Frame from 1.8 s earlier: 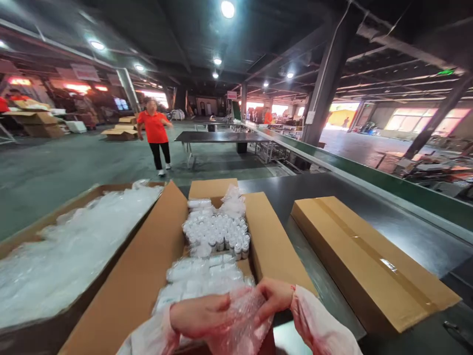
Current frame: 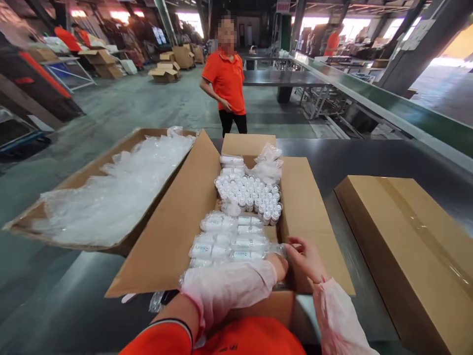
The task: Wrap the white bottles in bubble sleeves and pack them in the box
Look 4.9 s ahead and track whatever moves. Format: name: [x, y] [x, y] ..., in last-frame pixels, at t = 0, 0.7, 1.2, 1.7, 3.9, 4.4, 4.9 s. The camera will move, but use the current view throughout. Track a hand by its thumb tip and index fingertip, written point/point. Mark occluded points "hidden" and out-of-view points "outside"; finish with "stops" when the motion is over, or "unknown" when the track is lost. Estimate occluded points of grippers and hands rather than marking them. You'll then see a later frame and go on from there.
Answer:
white bottle: [278, 253] [276, 265] [276, 265] hidden hidden hidden hidden
clear bubble sleeve: [278, 250] [276, 263] [276, 263] hidden hidden hidden hidden
white bottle: hidden hidden hidden hidden [222, 195] [273, 259] [281, 257]
clear bubble sleeve: hidden hidden hidden hidden [321, 227] [293, 249] [300, 247]
left hand: [285, 280]/[282, 277] [234, 211]/[234, 206] [258, 230]/[263, 222] [249, 235]/[251, 232] [226, 194]/[223, 194] [278, 269]/[281, 254] [279, 269]/[284, 257]
right hand: [286, 244]/[286, 238] [273, 241]/[271, 238] [270, 239]/[269, 237] [260, 233]/[252, 230] [300, 230]/[301, 232] [285, 252]/[281, 254] [284, 277]/[273, 260]

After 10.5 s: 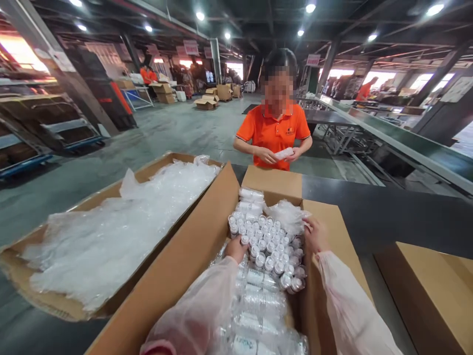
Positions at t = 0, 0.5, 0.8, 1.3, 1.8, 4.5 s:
white bottle: [244, 244] [244, 275] [243, 314] outside outside outside
clear bubble sleeve: [291, 217] [300, 208] [327, 321] [346, 338] outside outside
right hand: [305, 227]/[299, 221] [319, 215]/[314, 216] [355, 327]/[360, 334] [314, 311]/[323, 322] outside outside

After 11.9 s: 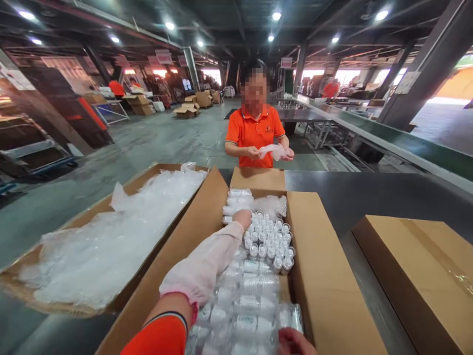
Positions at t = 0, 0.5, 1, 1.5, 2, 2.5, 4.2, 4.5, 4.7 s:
white bottle: hidden hidden hidden [230, 238] [272, 330] [258, 344] outside outside outside
clear bubble sleeve: [265, 206] [275, 204] [286, 288] [309, 299] [292, 314] [282, 326] [261, 354] outside [273, 340]
left hand: [252, 217]/[250, 216] [273, 204]/[269, 206] [249, 238]/[246, 243] [234, 241]/[230, 234] [269, 348]/[273, 308] [263, 336]/[275, 332] unknown

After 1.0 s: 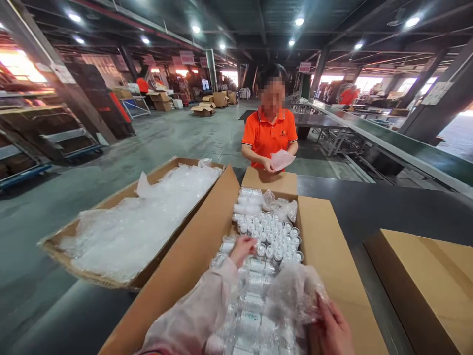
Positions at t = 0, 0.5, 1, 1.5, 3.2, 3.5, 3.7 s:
white bottle: hidden [240, 236] [278, 332] [264, 343] outside outside outside
clear bubble sleeve: [294, 293] [318, 308] [300, 319] [290, 329] [270, 352] outside [281, 341]
left hand: [259, 239]/[256, 244] [245, 240]/[241, 232] [275, 350]/[280, 310] [270, 336]/[282, 335] unknown
right hand: [319, 299]/[314, 294] [329, 330]/[323, 320] [300, 342]/[293, 335] outside/[283, 342] outside outside outside

